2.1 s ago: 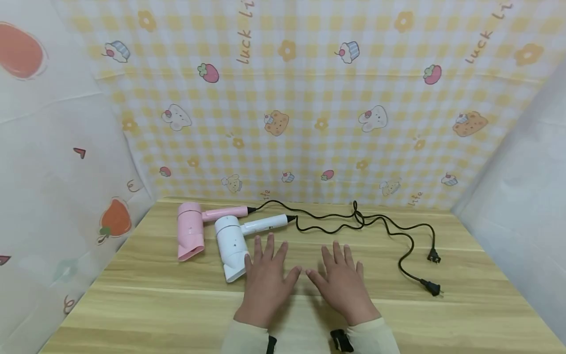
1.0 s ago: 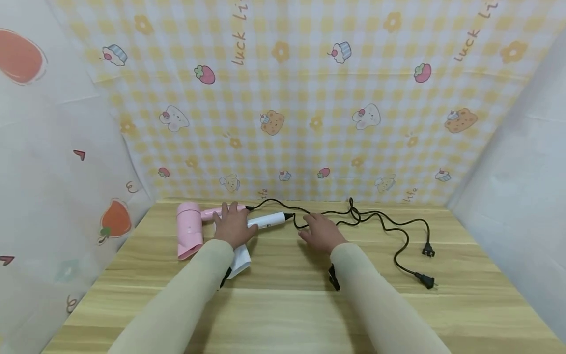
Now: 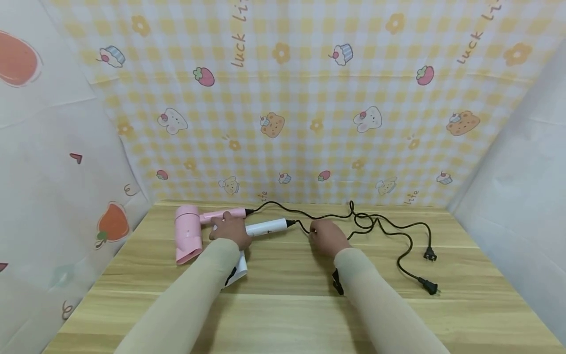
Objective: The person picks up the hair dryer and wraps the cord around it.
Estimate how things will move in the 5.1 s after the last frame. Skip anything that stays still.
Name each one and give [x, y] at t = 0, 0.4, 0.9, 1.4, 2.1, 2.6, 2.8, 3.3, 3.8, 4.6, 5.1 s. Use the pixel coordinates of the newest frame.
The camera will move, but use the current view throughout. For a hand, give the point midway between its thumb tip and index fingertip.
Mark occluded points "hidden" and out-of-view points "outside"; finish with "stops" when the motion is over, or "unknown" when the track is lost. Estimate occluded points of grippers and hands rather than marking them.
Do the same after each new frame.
white hair dryer with black cord: [253, 230] [248, 229] [253, 235] [264, 243] [264, 242] [266, 239] [268, 239] [269, 237] [268, 237] [264, 236] [263, 236]
left hand: [240, 233] [233, 230] [234, 241] [247, 249] [247, 249] [249, 245] [253, 247] [254, 243] [251, 241] stops
right hand: [307, 236] [320, 233] [325, 244] [315, 252] [314, 252] [314, 250] [318, 251] [318, 253] [311, 257] [323, 249] [317, 245]

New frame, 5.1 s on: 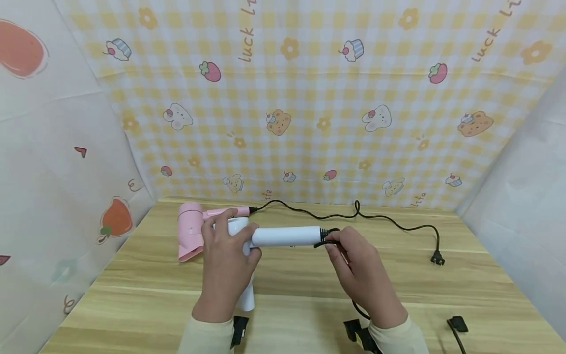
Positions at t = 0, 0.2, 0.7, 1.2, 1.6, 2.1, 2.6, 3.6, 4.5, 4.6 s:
right hand: [323, 247] [326, 243] [335, 245] [334, 243] [330, 240] [324, 243] [318, 243] [318, 228] [313, 234] [311, 236]

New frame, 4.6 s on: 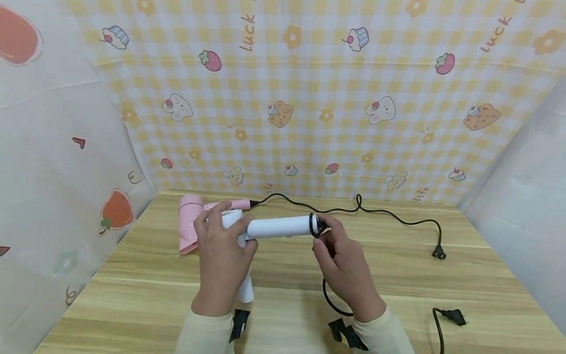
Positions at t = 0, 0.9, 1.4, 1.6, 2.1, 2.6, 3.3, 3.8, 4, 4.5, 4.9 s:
white hair dryer with black cord: [263, 228] [267, 228] [267, 228] [268, 228] [273, 232] [273, 233] [274, 234] [272, 234] [274, 234] stops
left hand: [246, 231] [249, 231] [250, 230] [251, 232] [255, 232] [255, 235] [255, 234] [255, 233] [257, 233] stops
right hand: [313, 231] [321, 244] [328, 241] [328, 241] [332, 234] [333, 233] [332, 235] [334, 230] [336, 232] stops

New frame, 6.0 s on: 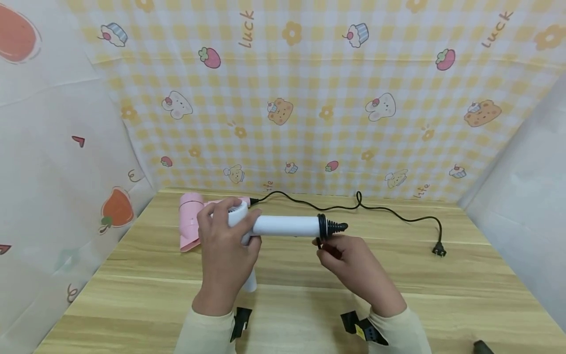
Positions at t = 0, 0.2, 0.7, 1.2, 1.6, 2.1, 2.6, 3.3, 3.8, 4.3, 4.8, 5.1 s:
white hair dryer with black cord: [268, 225] [268, 225] [263, 222] [269, 227] [273, 229] [274, 229] [279, 233] [282, 236] [279, 234] [273, 228] stops
left hand: [252, 224] [252, 224] [248, 223] [254, 226] [259, 227] [259, 227] [262, 229] [266, 232] [263, 231] [259, 226] stops
right hand: [313, 255] [315, 262] [323, 265] [327, 254] [334, 238] [340, 231] [343, 228] [345, 228] [335, 233] [321, 252] [316, 265] [322, 273]

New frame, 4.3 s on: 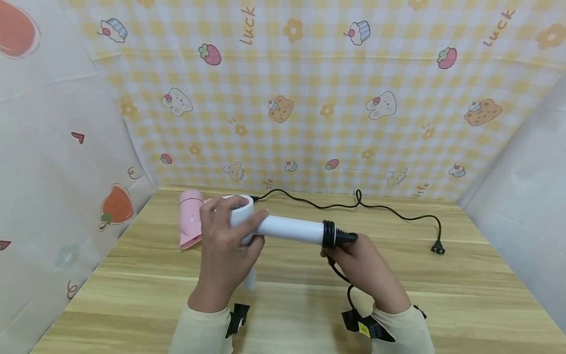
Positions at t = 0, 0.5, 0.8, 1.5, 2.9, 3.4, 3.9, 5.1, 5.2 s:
white hair dryer with black cord: [273, 226] [271, 225] [269, 225] [272, 227] [279, 231] [281, 233] [281, 235] [273, 227] [273, 227]
right hand: [321, 250] [316, 263] [322, 271] [323, 258] [336, 229] [338, 230] [341, 231] [333, 235] [337, 234]

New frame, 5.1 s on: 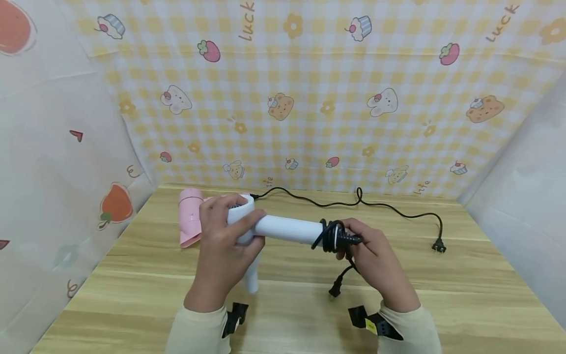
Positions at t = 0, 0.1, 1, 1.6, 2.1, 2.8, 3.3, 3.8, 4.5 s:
white hair dryer with black cord: [273, 226] [273, 226] [284, 237] [282, 234] [273, 227] [269, 222] stops
left hand: [257, 226] [258, 226] [268, 234] [265, 230] [256, 226] [252, 220] stops
right hand: [334, 234] [338, 232] [341, 221] [343, 233] [320, 248] [319, 251] [315, 246] [323, 249] [321, 237]

